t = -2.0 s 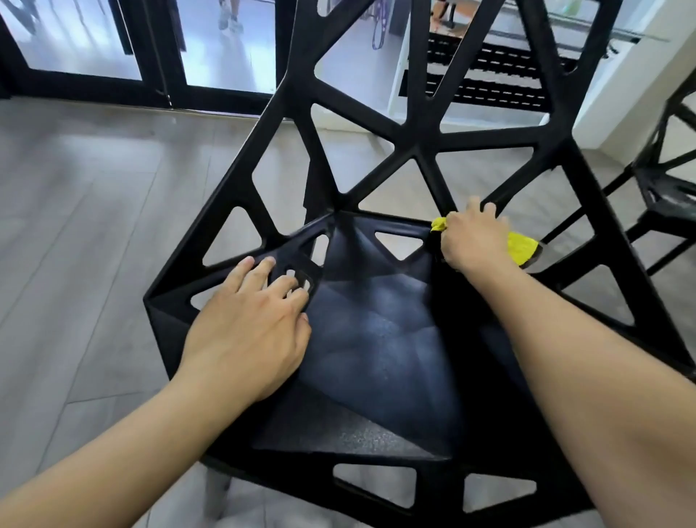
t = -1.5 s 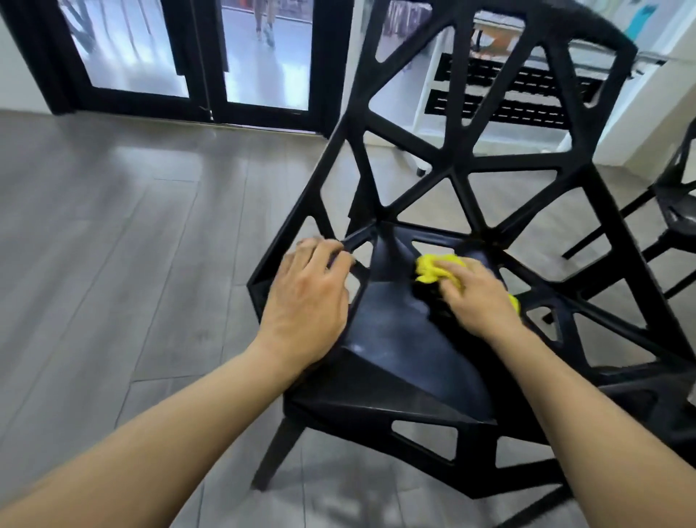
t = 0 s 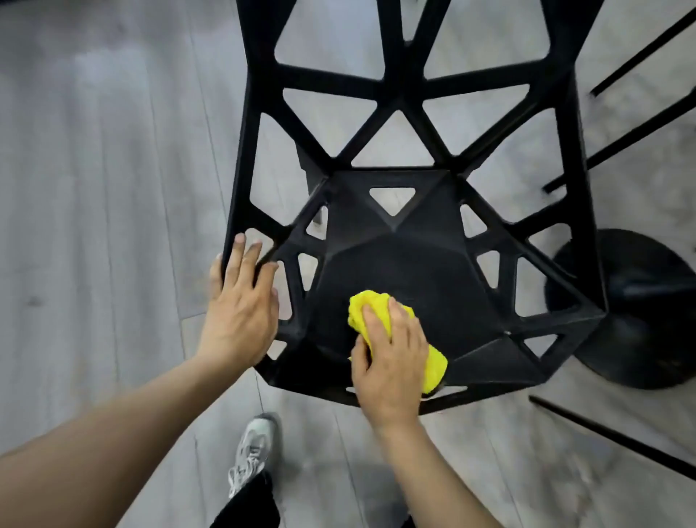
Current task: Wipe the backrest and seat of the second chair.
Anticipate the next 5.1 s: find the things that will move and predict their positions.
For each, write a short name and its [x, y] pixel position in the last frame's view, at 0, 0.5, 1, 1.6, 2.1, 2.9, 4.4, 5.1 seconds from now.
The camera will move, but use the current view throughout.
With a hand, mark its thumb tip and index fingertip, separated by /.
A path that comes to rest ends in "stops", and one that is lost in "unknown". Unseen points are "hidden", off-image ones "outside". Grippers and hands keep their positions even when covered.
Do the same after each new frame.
yellow cleaning cloth: [381, 321] [335, 321] [375, 216] hidden outside outside [29, 94] [299, 165]
black lattice chair: [397, 201] [397, 201] [397, 201] [397, 201] [397, 201] [400, 209] [378, 196] [438, 215]
left hand: [269, 290]/[269, 267] [240, 304]/[251, 286] [99, 111]/[166, 72] unknown
right hand: [364, 341]/[372, 308] [322, 357]/[325, 309] [326, 275]/[378, 169] unknown

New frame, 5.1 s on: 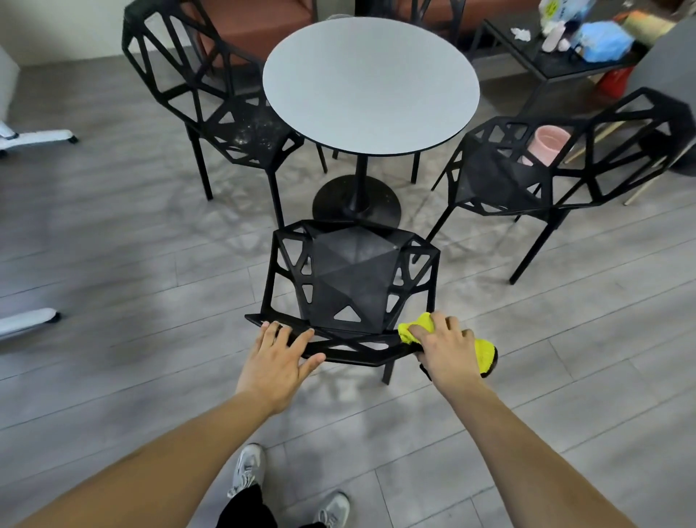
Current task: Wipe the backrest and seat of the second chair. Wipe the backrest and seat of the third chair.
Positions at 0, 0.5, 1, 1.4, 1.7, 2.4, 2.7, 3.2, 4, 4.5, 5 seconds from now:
yellow cleaning cloth: [435, 337] [422, 327] [290, 243] [181, 149] [174, 96] [191, 27] [213, 36] [248, 67] [259, 78] [258, 90] [243, 119]
black lattice chair: [348, 305] [349, 299] [358, 293] [358, 293] [358, 293] [358, 293] [358, 293] hidden hidden hidden hidden
black lattice chair: [223, 109] [223, 109] [223, 109] [223, 109] [223, 109] [223, 109] [223, 109] [219, 106] [212, 97] [202, 89] [185, 93]
left hand: [317, 354]/[305, 329] [316, 347]/[307, 328] [178, 261]/[187, 250] [71, 160]/[87, 155] [71, 97]/[85, 100] [123, 46]/[130, 52] [159, 76]/[157, 73] [196, 120]/[192, 113] [178, 112]/[178, 109] [147, 105]/[151, 100] [122, 102]/[131, 97]
right hand: [419, 352]/[416, 334] [424, 349]/[421, 313] [285, 272]/[291, 228] [181, 177]/[180, 131] [174, 116]/[173, 79] [191, 40]/[191, 16] [213, 43]/[215, 27] [249, 70]/[249, 62] [259, 78]/[260, 72] [256, 88]/[262, 85] [240, 118]/[249, 118]

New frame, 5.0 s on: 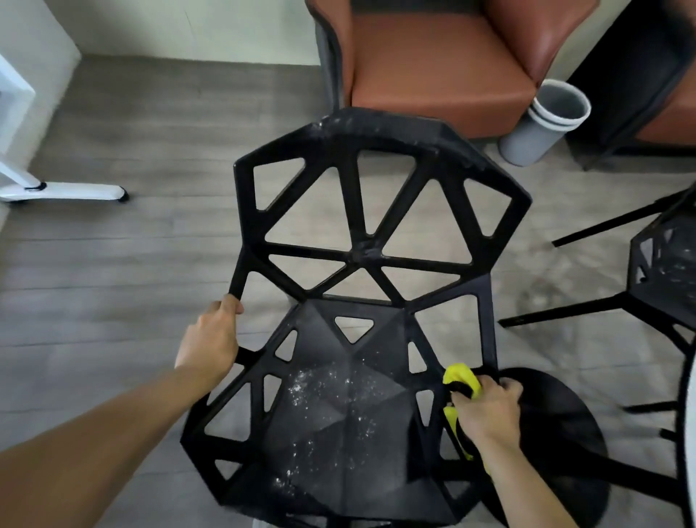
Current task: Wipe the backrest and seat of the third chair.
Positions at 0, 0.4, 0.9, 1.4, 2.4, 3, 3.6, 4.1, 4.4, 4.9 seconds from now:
yellow cleaning cloth: [459, 394] [462, 394] [523, 112] [468, 142] [353, 153] [467, 200] [488, 213] [366, 146] [432, 160] [514, 229]
black lattice chair: [353, 321] [338, 306] stops
left hand: [215, 330]/[235, 306] [223, 331]/[230, 303] [299, 136]/[297, 135] [290, 135]/[288, 153] [258, 158]/[269, 158] [262, 156]/[271, 168] [267, 146]/[271, 159] [266, 149]/[267, 163] [267, 143]/[269, 151] [255, 239]/[238, 204]
right hand: [456, 395]/[471, 390] [452, 398]/[467, 383] [581, 76]/[533, 108] [488, 116]/[480, 149] [282, 137]/[296, 122] [423, 143]/[445, 146] [499, 199]/[520, 192] [301, 128]/[321, 115] [420, 149]/[445, 132] [528, 226]/[547, 226]

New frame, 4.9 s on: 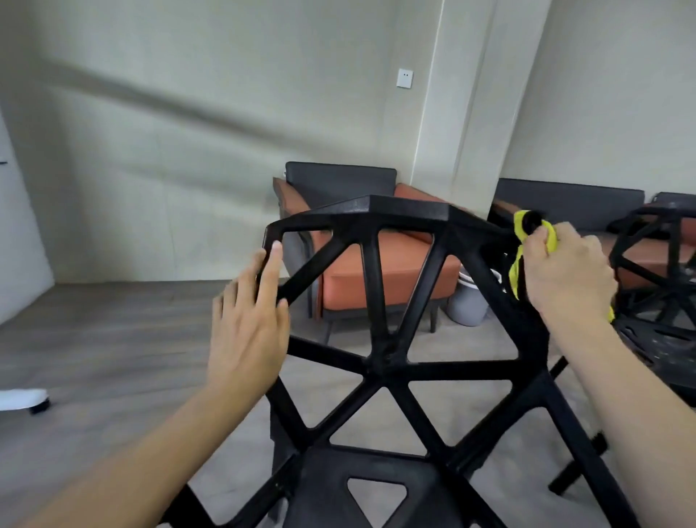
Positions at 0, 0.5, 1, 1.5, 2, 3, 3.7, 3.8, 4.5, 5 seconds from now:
yellow cleaning cloth: [531, 248] [415, 232] [265, 279] [294, 304] [372, 335] [431, 255] [394, 375] [398, 333] [384, 335] [474, 355]
left hand: [285, 301]/[278, 249] [262, 332]/[256, 310] [253, 338]/[255, 323] [252, 338]/[252, 318] [249, 337]/[250, 316] [251, 338]/[253, 322] [253, 337]/[251, 324] [253, 337]/[250, 322] [315, 364]/[319, 326] [342, 352]/[335, 348]
right hand: [543, 228]/[554, 242] [426, 238]/[437, 206] [282, 284]/[264, 266] [312, 315]/[294, 289] [378, 350]/[367, 319] [441, 265]/[435, 233] [409, 387]/[398, 360] [413, 353]/[405, 323] [384, 360]/[394, 320] [476, 379]/[496, 344]

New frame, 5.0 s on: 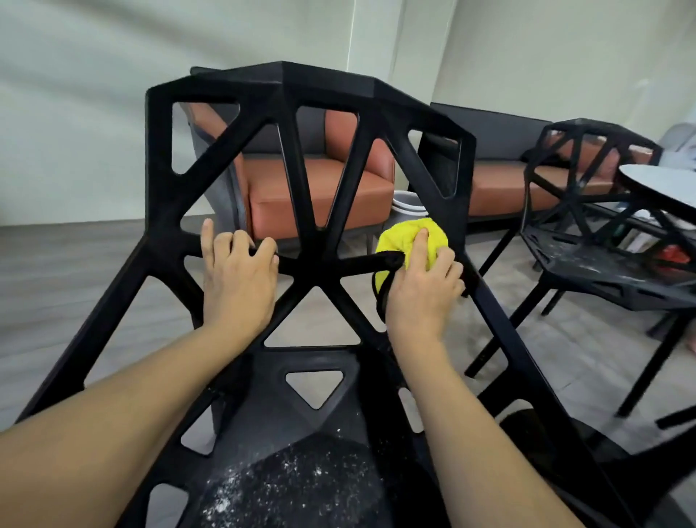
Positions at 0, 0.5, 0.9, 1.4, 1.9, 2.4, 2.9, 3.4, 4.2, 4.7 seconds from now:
yellow cleaning cloth: [405, 250] [334, 173] [353, 286] [327, 273] [331, 268] [157, 272] [230, 315] [241, 335] [200, 356] [123, 316]
left hand: [267, 258]/[260, 256] [265, 259]/[257, 255] [266, 259]/[258, 255] [254, 275]/[261, 256] [74, 352]/[78, 367] [64, 344]/[65, 372] [73, 322]/[70, 351] [76, 312]/[70, 345] [14, 386]/[38, 418] outside
right hand: [406, 274]/[425, 237] [329, 206]/[347, 161] [360, 319]/[363, 269] [330, 312]/[344, 262] [330, 279]/[351, 244] [173, 287]/[172, 247] [241, 300]/[239, 282] [239, 347]/[253, 327] [204, 349]/[223, 353] [135, 323]/[127, 337]

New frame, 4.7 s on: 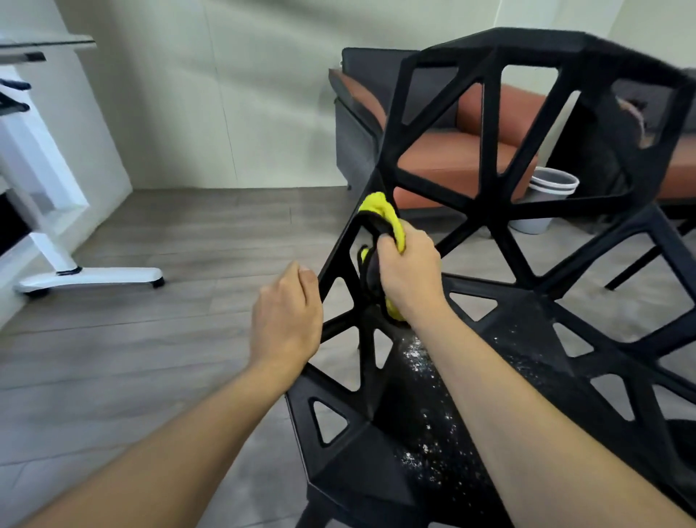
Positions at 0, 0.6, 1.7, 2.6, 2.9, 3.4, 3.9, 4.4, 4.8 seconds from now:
yellow cleaning cloth: [377, 234] [332, 282] [367, 349] [342, 338] [320, 367] [350, 351] [531, 286] [426, 274] [540, 293]
left hand: [297, 264]/[307, 297] [303, 262]/[311, 299] [290, 327]/[306, 328] [284, 322]/[296, 334] [282, 325]/[294, 336] [293, 337]/[301, 305] [372, 378]/[361, 368] stops
right hand: [384, 240]/[378, 250] [330, 308]/[329, 272] [357, 316]/[370, 315] [353, 312]/[354, 309] [314, 392]/[328, 372] [357, 347]/[363, 329] [521, 301]/[534, 285] [424, 289]/[425, 277] [528, 298]/[526, 289]

